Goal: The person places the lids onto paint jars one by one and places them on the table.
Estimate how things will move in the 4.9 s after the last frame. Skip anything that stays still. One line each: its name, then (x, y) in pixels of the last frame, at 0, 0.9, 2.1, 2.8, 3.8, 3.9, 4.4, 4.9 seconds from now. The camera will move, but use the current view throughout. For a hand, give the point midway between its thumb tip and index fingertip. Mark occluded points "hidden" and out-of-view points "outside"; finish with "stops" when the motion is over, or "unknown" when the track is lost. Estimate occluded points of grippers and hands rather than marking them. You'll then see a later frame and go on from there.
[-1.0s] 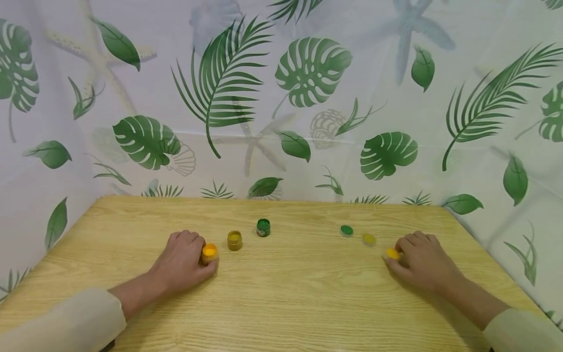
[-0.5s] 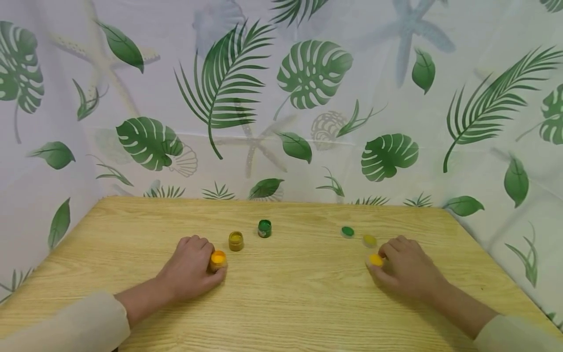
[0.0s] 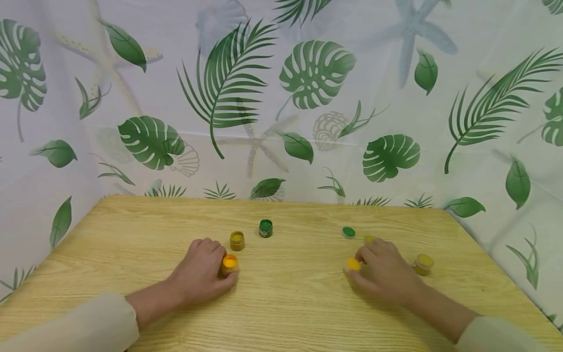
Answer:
orange-yellow paint jar: (230, 264) (262, 265) (280, 275) (278, 273) (280, 274) (280, 274) (282, 277) (282, 279)
orange-yellow jar lid: (353, 265) (316, 265) (301, 268) (288, 267) (286, 267) (286, 267) (285, 271) (284, 274)
left hand: (243, 261) (271, 262) (287, 271) (287, 269) (288, 269) (288, 269) (289, 271) (288, 276)
right hand: (355, 261) (323, 261) (309, 264) (299, 262) (297, 261) (297, 261) (294, 265) (293, 270)

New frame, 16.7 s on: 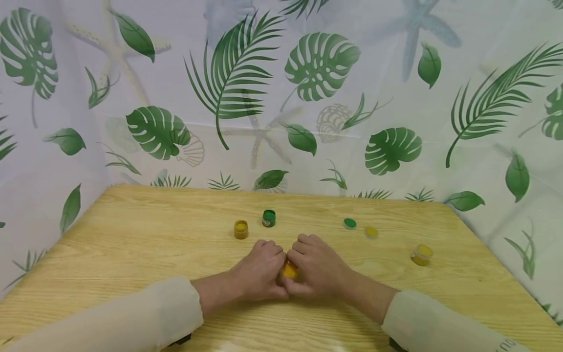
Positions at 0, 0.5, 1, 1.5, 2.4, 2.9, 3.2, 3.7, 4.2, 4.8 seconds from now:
orange-yellow paint jar: (285, 276) (293, 273) (311, 265) (339, 260) (385, 246) hidden hidden hidden hidden (388, 247)
orange-yellow jar lid: (289, 270) (296, 267) (313, 260) (343, 254) (390, 241) hidden hidden hidden hidden (390, 241)
ochre paint jar: (241, 230) (241, 230) (241, 230) (241, 230) (241, 230) (241, 230) (241, 229) (241, 229) (240, 236) (246, 253)
ochre jar lid: (371, 232) (371, 232) (371, 232) (371, 232) (371, 232) (371, 232) (371, 232) (369, 231) (362, 231) (335, 251)
left hand: (294, 270) (288, 270) (267, 259) (251, 251) (244, 235) (248, 232) (248, 232) (250, 231) (250, 237) (256, 252)
right hand: (296, 264) (305, 263) (322, 256) (347, 251) (388, 241) (378, 227) (375, 227) (375, 230) (368, 232) (343, 250)

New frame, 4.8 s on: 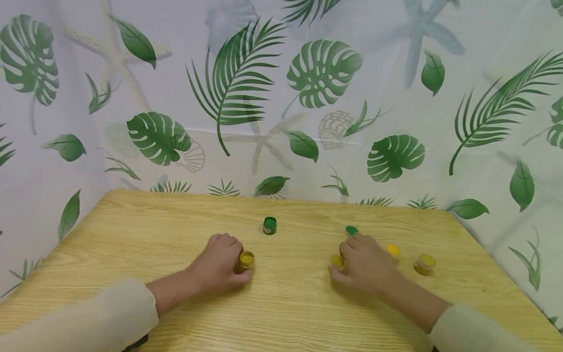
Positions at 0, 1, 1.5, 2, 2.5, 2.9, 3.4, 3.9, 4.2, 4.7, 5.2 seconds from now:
ochre paint jar: (246, 261) (278, 292) stops
ochre jar lid: (337, 261) (300, 281) (287, 286) (284, 290) stops
left hand: (257, 259) (283, 288) stops
right hand: (344, 258) (307, 276) (298, 280) (293, 284) (294, 286) (290, 279) stops

